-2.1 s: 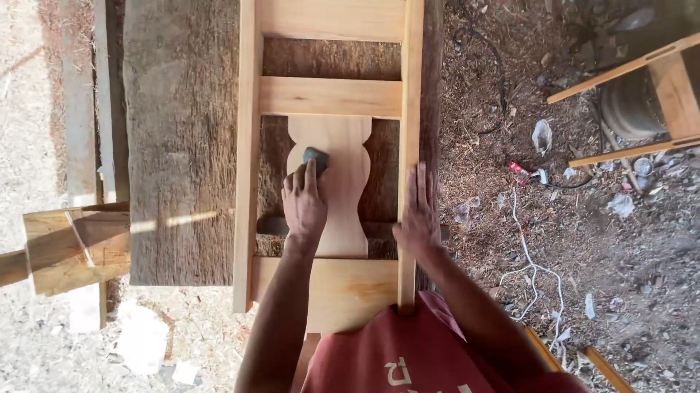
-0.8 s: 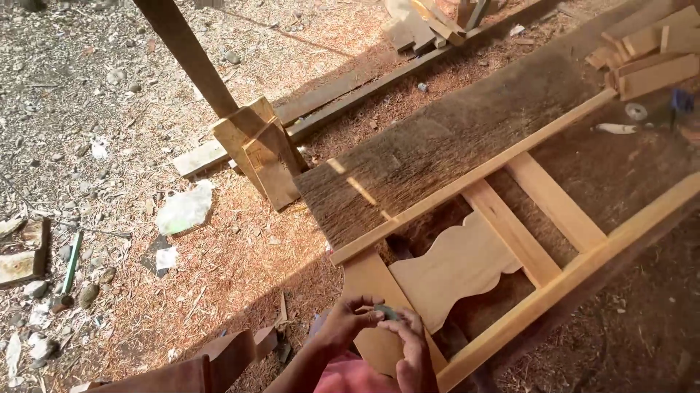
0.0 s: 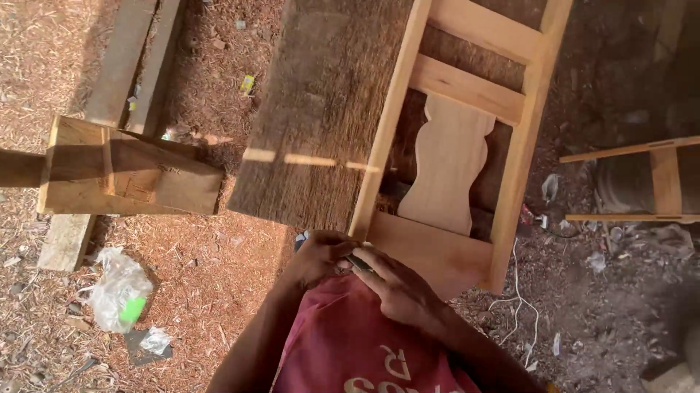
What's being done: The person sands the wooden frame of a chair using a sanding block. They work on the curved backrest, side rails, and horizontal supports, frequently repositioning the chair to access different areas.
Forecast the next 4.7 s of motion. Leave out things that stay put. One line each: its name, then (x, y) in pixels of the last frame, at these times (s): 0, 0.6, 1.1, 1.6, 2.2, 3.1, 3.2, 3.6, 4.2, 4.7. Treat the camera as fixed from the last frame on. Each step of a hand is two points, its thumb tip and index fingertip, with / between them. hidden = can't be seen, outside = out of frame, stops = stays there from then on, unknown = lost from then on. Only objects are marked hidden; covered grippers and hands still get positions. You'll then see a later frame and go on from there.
wooden chair back frame: (467, 91) (464, 94) (466, 94) (478, 107) (465, 140) (478, 127) (478, 127) (467, 155) (464, 152) (468, 138)
small gray and white sanding block: (359, 264) (526, 301) (495, 276) (457, 243) (394, 170) (404, 170) (418, 164) (389, 236) (392, 224) (421, 98)
left hand: (357, 251)/(360, 248) (374, 225)/(356, 199) (398, 230)/(379, 211) (382, 226)/(388, 230) (367, 244)/(377, 254) (368, 213)/(366, 218) (376, 200)/(370, 206) (382, 236)/(380, 235) (377, 215)/(382, 229) (382, 238)/(383, 227)
right hand: (370, 279)/(352, 263) (499, 296)/(516, 279) (511, 292)/(507, 279) (456, 296)/(446, 241) (374, 218)/(388, 165) (413, 213)/(404, 174) (419, 222)/(412, 174) (386, 283)/(372, 243) (367, 271)/(368, 216) (392, 137)/(402, 99)

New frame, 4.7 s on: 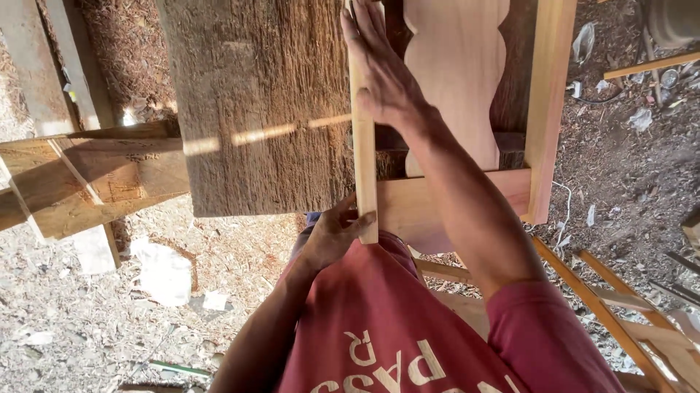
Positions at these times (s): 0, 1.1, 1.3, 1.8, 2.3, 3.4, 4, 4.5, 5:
wooden chair back frame: (455, 49) (450, 36) (450, 43) (450, 8) outside (407, 103) (407, 103) (412, 135) (429, 136)
small gray and white sanding block: (372, 13) (372, 69) (376, 44) (371, 51) (374, 85) (366, 208) (379, 224) (379, 223) (378, 161)
left hand: (372, 214)/(373, 194) (329, 205)/(346, 201) (339, 203)/(354, 198) (365, 219)/(355, 181) (365, 217)/(355, 176) (320, 236)/(323, 212) (318, 251)/(326, 227) (355, 239)/(366, 197) (346, 242)/(364, 202)
right hand: (348, 88)/(346, 22) (354, 132)/(339, 76) (378, 130)/(358, 48) (365, 126)/(360, 44) (340, 147)/(350, 84) (368, 272)/(360, 206) (375, 268)/(356, 223) (373, 272)/(359, 221) (369, 209)/(353, 164)

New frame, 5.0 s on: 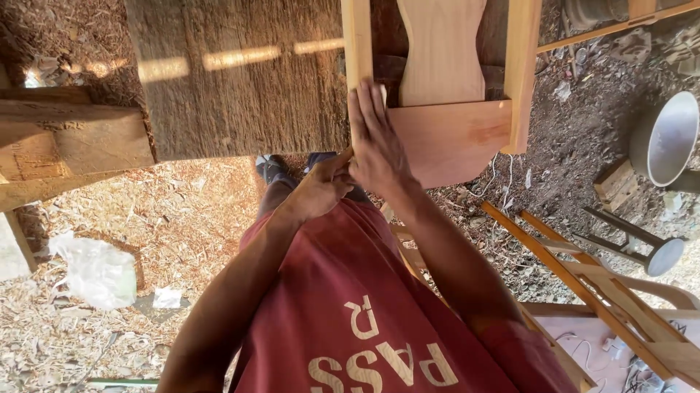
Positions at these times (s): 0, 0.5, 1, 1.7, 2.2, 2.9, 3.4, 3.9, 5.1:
wooden chair back frame: (442, 49) outside outside outside outside outside outside outside outside
small gray and white sanding block: (376, 95) (369, 136) (358, 121) (351, 59) (352, 64) (355, 64) outside (339, 74) outside
left hand: (343, 190)/(358, 147) (343, 203)/(366, 166) (336, 199)/(362, 165) (338, 196)/(359, 167) (329, 201)/(345, 166) (333, 200)/(349, 164) (326, 121)/(334, 109) (357, 76)/(348, 62) outside
right hand: (365, 153)/(353, 96) (366, 193)/(348, 142) (360, 177)/(344, 128) (362, 121)/(342, 59) (353, 129)/(335, 74) (355, 135)/(343, 68) outside (433, 127)/(435, 50) (439, 80)/(435, 30)

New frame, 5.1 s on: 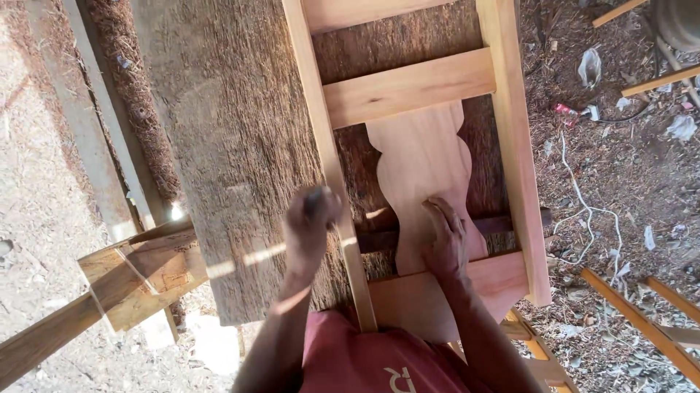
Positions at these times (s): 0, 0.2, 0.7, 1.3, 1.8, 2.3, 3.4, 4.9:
small gray and white sanding block: (316, 201) (335, 228) (305, 75) (330, 173) (335, 188) (312, 90) outside outside
left hand: (327, 192)/(325, 195) (340, 226)/(334, 228) (308, 82)/(304, 99) (334, 173)/(326, 189) (328, 180)/(321, 202) (318, 95)/(306, 113) (294, 1)/(292, 15) outside

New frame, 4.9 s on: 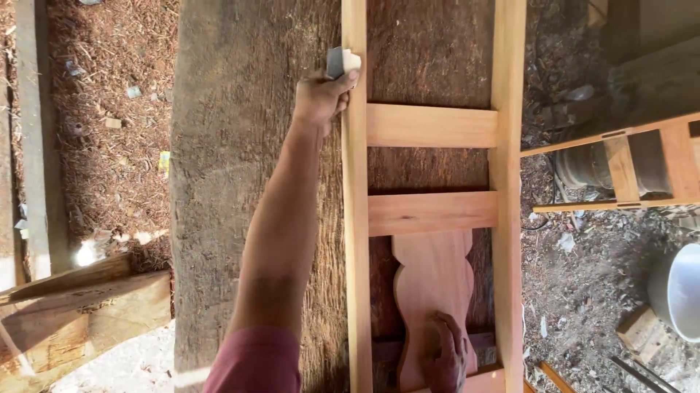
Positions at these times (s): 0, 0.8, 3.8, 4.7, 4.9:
wooden chair back frame: (431, 213) (447, 220) stops
small gray and white sanding block: (342, 62) (323, 320) (410, 375) (449, 68) (430, 43)
left hand: (356, 82)/(353, 83) (337, 326)/(334, 318) (417, 375)/outside (456, 68)/(457, 71) (442, 47)/(437, 57)
right hand: (439, 352)/(434, 320) (416, 358)/(426, 308) (587, 163)/(578, 169) outside unknown

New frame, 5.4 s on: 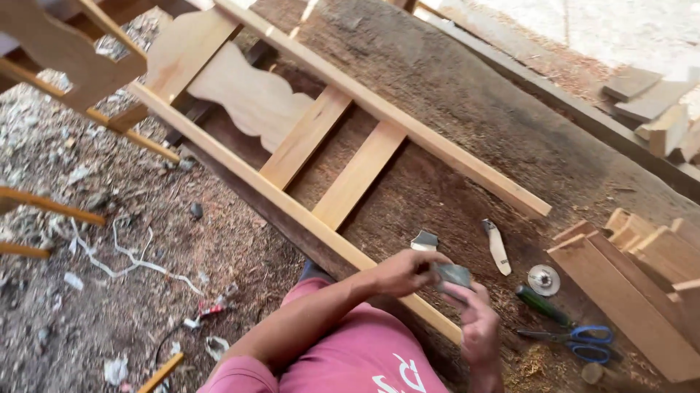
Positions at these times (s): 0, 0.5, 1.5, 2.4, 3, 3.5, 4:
wooden chair back frame: (306, 139) (305, 140) (314, 138) (327, 152) (332, 156) (317, 140) (316, 145)
worn blue-gray sandpaper piece: (452, 276) (407, 277) (173, 117) (285, 198) (301, 219) (336, 237) (381, 286)
left hand: (438, 277)/(452, 268) (359, 254)/(353, 225) (129, 76)/(133, 70) (128, 77)/(143, 84) (130, 76)/(137, 84) (222, 176)/(239, 153) (220, 169)/(214, 149)
right hand: (469, 326)/(445, 287) (406, 319)/(395, 263) (169, 162)/(178, 120) (288, 206)/(315, 193) (288, 228)/(313, 204) (325, 253)/(356, 225) (364, 283)/(408, 277)

